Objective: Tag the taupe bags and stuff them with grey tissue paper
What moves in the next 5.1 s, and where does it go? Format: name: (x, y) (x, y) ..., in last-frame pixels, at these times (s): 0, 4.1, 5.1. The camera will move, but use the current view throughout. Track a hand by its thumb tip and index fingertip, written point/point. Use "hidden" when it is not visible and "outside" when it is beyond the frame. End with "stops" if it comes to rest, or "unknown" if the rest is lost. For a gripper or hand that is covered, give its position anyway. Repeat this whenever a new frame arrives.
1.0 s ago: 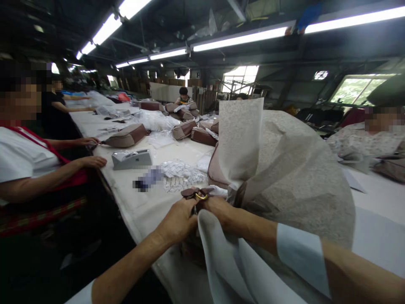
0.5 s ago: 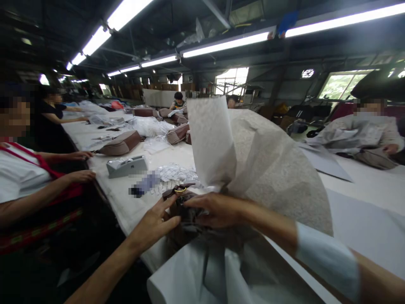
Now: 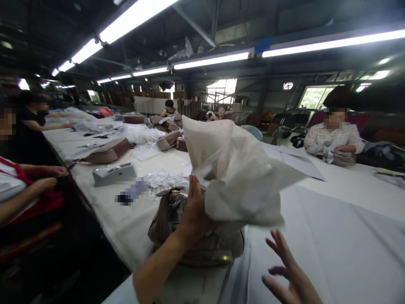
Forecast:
taupe handbag with wrapped handle: (193, 236) (195, 249) (195, 250)
grey tissue paper sheet: (234, 173) (214, 223) (193, 237)
left hand: (218, 210)/(200, 180) (214, 214)/(209, 200) (231, 239)/(231, 239)
right hand: (267, 260)/(272, 227) (225, 250)/(236, 250) (236, 269)/(240, 262)

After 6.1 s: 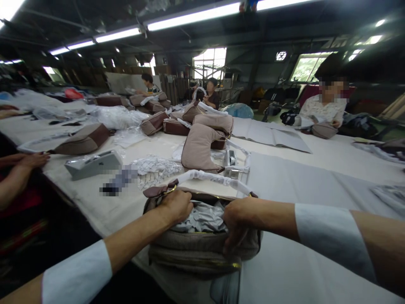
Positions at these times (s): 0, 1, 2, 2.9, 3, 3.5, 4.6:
grey tissue paper sheet: (202, 218) (202, 219) (207, 223) (204, 219) (206, 217) (206, 220) (183, 218)
left hand: (191, 201)/(188, 204) (184, 210)/(176, 211) (167, 228)/(160, 236) (179, 235)/(178, 232) (180, 231)/(174, 232) (179, 232)/(173, 230) (252, 210)/(246, 218)
right hand: (230, 254)/(235, 233) (246, 263)/(234, 230) (257, 247)/(254, 242) (237, 228)/(235, 231) unknown

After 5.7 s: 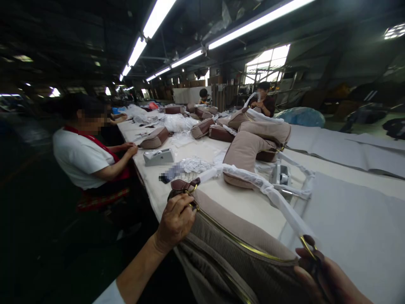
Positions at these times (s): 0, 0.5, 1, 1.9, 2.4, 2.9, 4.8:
taupe handbag with wrapped handle: (234, 253) (245, 229) (237, 231) (231, 231) (232, 154) (229, 136) (211, 148)
left hand: (191, 209)/(193, 212) (178, 207)/(179, 204) (171, 211)/(174, 203) (203, 198)/(203, 196) (200, 157)/(207, 159) (242, 151)/(238, 151) (270, 189)/(274, 179)

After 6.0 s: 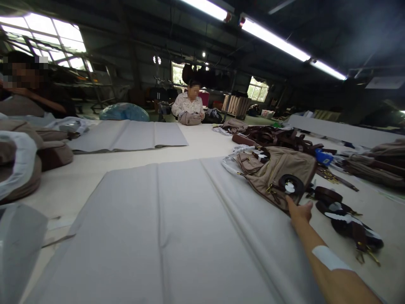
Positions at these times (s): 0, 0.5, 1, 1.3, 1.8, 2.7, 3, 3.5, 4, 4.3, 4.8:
taupe handbag with gold nameplate: (277, 173) (287, 239) hidden hidden hidden hidden hidden hidden hidden hidden hidden
coiled dark brown strap: (290, 185) (279, 240) hidden hidden hidden hidden hidden hidden hidden hidden hidden
grey tissue paper sheet: (177, 228) (177, 228) (177, 228) (177, 228) (177, 228) (192, 290) (203, 267) (194, 259) (183, 275) (191, 278) (207, 292)
right hand: (286, 197)/(307, 202) (239, 244)/(242, 254) unknown

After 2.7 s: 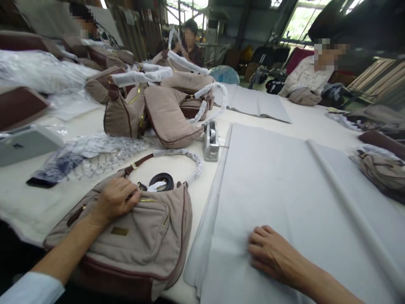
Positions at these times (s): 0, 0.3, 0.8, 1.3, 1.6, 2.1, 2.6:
grey tissue paper sheet: (297, 207) (300, 206) (296, 199) (295, 199) (298, 203) (316, 216) (285, 219)
left hand: (138, 191)/(135, 193) (186, 223)/(184, 206) (271, 268)/(272, 269) (251, 261)/(254, 256) (234, 218)/(232, 212) (262, 217)/(261, 219) (248, 212)/(238, 205)
right hand: (252, 265)/(259, 263) (281, 262)/(284, 267) (255, 226)/(242, 218) (251, 229)/(247, 233) (251, 231)/(245, 233) (252, 238)/(253, 218) (310, 253)/(304, 244)

